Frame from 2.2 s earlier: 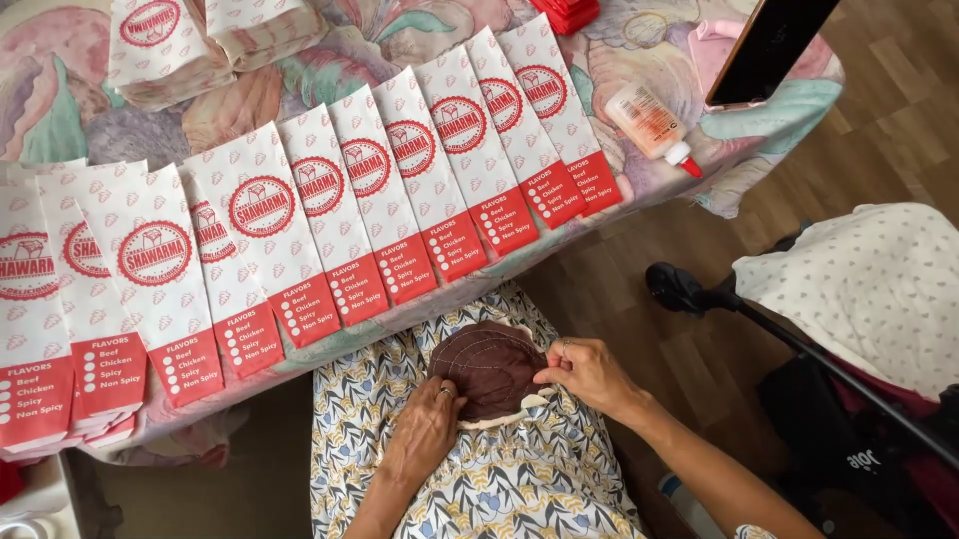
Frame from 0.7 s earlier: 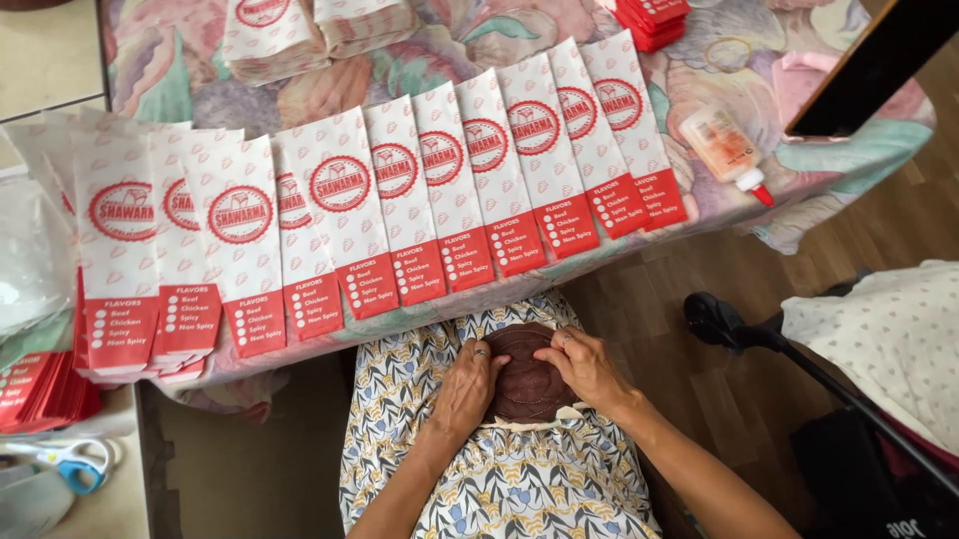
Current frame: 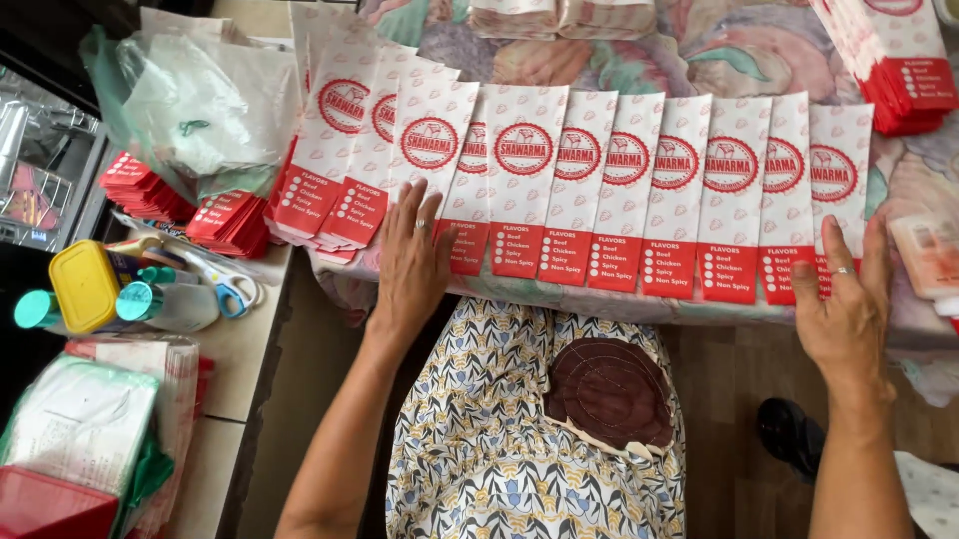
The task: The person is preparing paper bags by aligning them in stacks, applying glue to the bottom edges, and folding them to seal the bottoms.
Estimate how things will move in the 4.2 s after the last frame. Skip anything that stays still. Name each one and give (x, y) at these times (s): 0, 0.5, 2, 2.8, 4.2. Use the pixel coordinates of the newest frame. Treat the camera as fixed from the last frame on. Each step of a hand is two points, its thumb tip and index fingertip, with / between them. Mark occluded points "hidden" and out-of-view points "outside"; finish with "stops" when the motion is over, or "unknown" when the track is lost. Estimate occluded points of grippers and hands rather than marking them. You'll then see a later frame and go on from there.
stack of red and white shawarma bags: (629, 195) (619, 186) (605, 206) (569, 178) (510, 173)
left hand: (450, 227)/(439, 198) (538, 216)/(484, 164) (569, 152)/(546, 166) (554, 190)/(532, 169) (525, 198)/(524, 177)
right hand: (798, 266)/(829, 222) (711, 240)/(749, 196) (598, 205)/(663, 175) (624, 178)/(618, 166) (633, 216)/(633, 227)

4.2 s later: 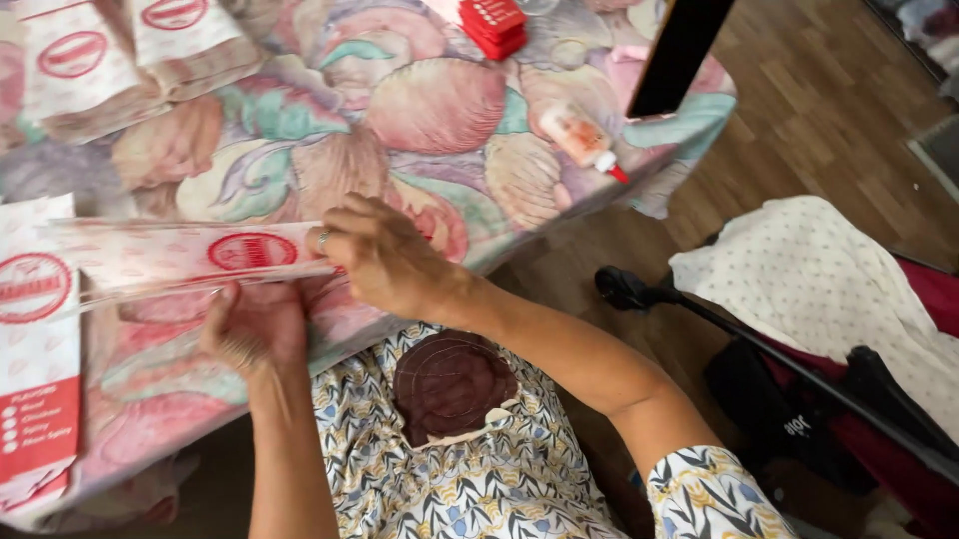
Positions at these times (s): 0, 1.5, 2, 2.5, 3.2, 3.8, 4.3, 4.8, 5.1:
stack of red and white shawarma bags: (247, 252) (271, 247) (282, 247) (281, 248) (283, 250) (283, 249) (278, 249) stops
left hand: (236, 290)/(221, 270) (271, 286)/(255, 272) (274, 289)/(254, 272) (271, 290)/(252, 272) (266, 290)/(244, 261) (277, 290)/(259, 271) (274, 292)/(256, 270) (264, 291)/(245, 270) (268, 292)/(253, 279)
right hand: (337, 252)/(342, 263) (398, 253)/(401, 239) (407, 217)/(407, 218) (402, 222)/(412, 227) (435, 250)/(445, 200) (416, 261)/(417, 251) (432, 250)/(424, 245) (432, 270)/(426, 265) (438, 249)/(434, 250)

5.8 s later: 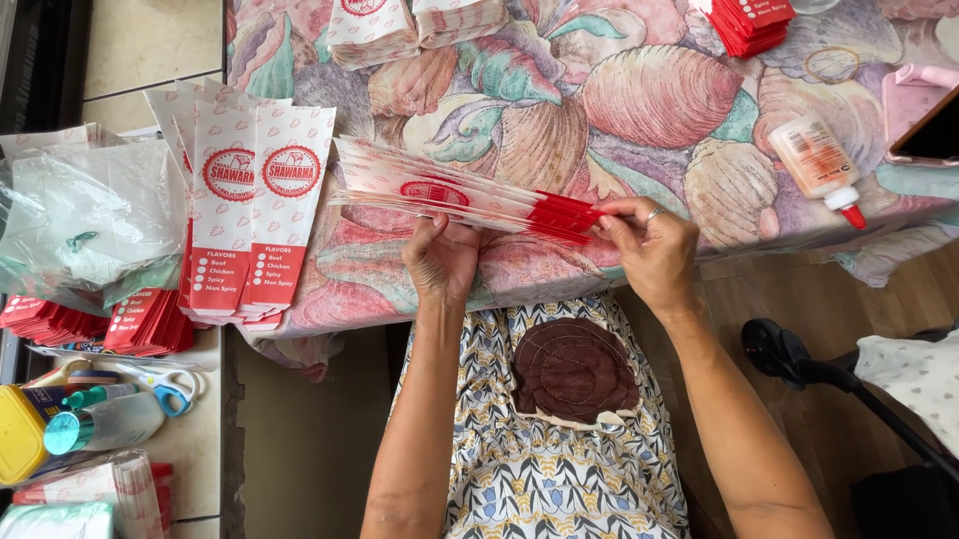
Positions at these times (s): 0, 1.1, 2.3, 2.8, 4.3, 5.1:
stack of red and white shawarma bags: (465, 193) (504, 227) (511, 227) (509, 235) (655, 440) (568, 516)
left hand: (444, 223)/(434, 213) (399, 240)/(342, 200) (456, 247)/(422, 198) (451, 245)/(427, 202) (682, 447)/(619, 449) outside/(586, 432)
right hand: (606, 216)/(602, 214) (606, 239)/(608, 219) (643, 204)/(631, 198) (616, 231)/(616, 214) (652, 428)/(664, 414) (695, 444)/(708, 458)

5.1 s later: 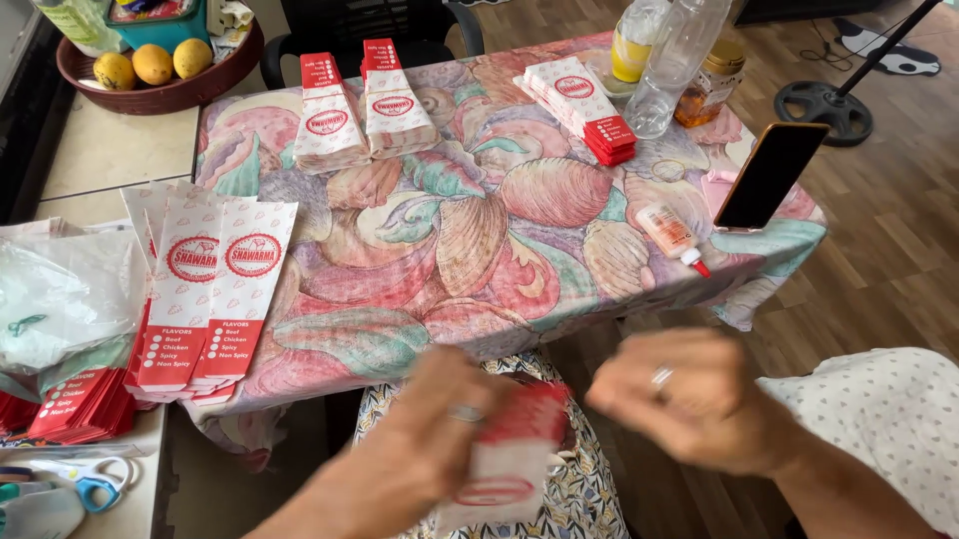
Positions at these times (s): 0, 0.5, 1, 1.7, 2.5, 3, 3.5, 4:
stack of red and white shawarma bags: (509, 457) hidden (713, 367) (822, 328) (567, 283) (448, 268) (475, 179) (558, 83)
left hand: (531, 494)/(516, 394) (547, 394)/(557, 358) (471, 382)/(467, 367) (534, 387)/(533, 384) (448, 369)/(444, 365) (410, 312)/(385, 279) (347, 266)/(323, 245) (308, 324)/(293, 309)
right hand: (590, 394)/(601, 407) (578, 376)/(586, 378) (639, 326)/(652, 335) (547, 380)/(570, 376) (591, 277)/(602, 266) (517, 291)/(513, 265) (553, 211)/(560, 189) (627, 130)/(618, 118)

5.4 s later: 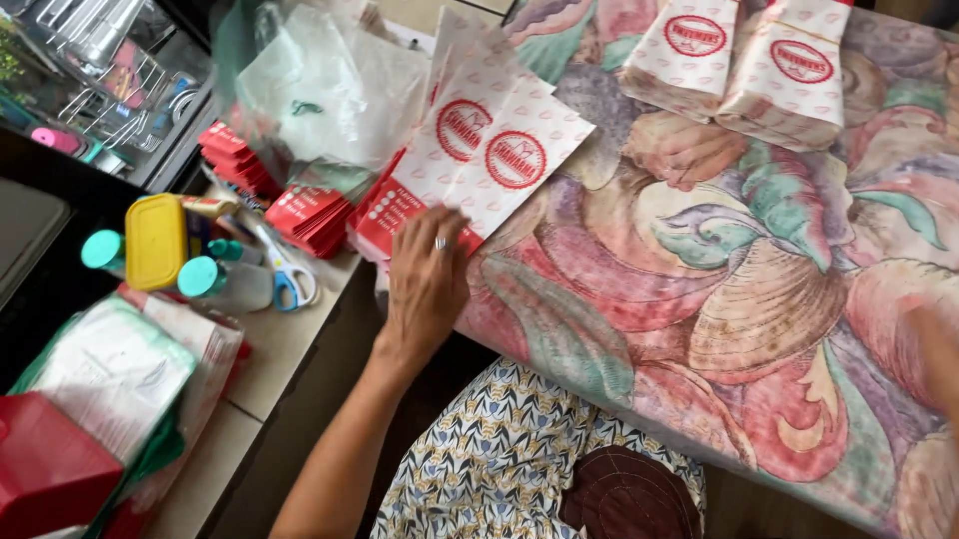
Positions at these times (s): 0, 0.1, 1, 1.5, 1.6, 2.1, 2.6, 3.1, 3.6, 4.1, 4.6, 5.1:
loose pile of shawarma bags: (468, 157) (467, 156) (487, 197) (492, 188) stops
red and white shawarma bag: hidden hidden (745, 293) (768, 313) (771, 319) (769, 324) (767, 317) (770, 318) (896, 377) outside outside outside
red and white shawarma bag: hidden hidden (650, 260) (650, 260) (650, 260) (650, 260) (650, 260) (650, 260) (666, 268) (812, 329) (827, 337) (822, 340)
red and white shawarma bag: hidden hidden (593, 236) (599, 241) (599, 241) (599, 241) (599, 241) (599, 241) (599, 241) (599, 241) (696, 286) (694, 281)
left hand: (462, 240)/(468, 222) (437, 215)/(442, 182) (621, 305)/(602, 256) (696, 432)/(720, 411) (700, 437)/(721, 419) (710, 436)/(709, 428) (706, 423)/(711, 413) (700, 415)/(723, 402) (661, 387)/(663, 342) (768, 450)/(844, 426) (661, 322)/(679, 309) (760, 458)/(761, 446)

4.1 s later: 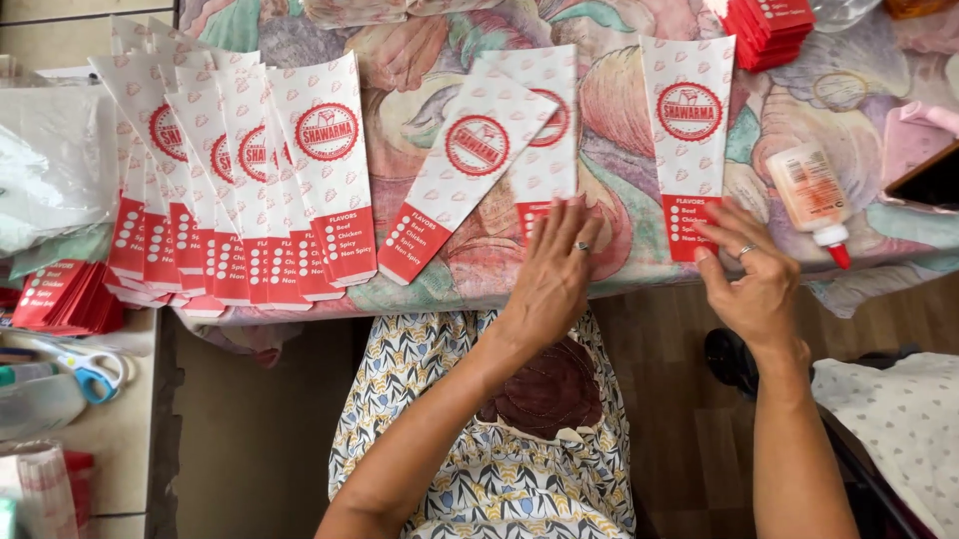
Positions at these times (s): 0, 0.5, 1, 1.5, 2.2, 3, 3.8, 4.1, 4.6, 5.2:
red and white shawarma bag: (542, 153) (547, 152) (545, 156) (546, 157) (554, 157) (630, 151) stops
red and white shawarma bag: (460, 171) (454, 168) (444, 165) (444, 165) (444, 165) (444, 165) (477, 166) (486, 162) (490, 169) (494, 166)
left hand: (567, 269)/(598, 216) (433, 215)/(444, 195) (555, 279)/(552, 269) (551, 267)/(548, 266) (553, 276)/(566, 233) (627, 268)/(642, 233) (469, 250)/(469, 217) (507, 239)/(503, 228) (498, 290)/(497, 279) (503, 277)/(499, 274)
right hand: (701, 245)/(697, 224) (555, 278)/(551, 255) (564, 276)/(565, 268) (564, 262)/(575, 262) (672, 236)/(672, 212) (699, 252)/(710, 226) (576, 267)/(573, 243) (528, 278)/(520, 255) (515, 291)/(515, 278) (516, 274)/(522, 273)

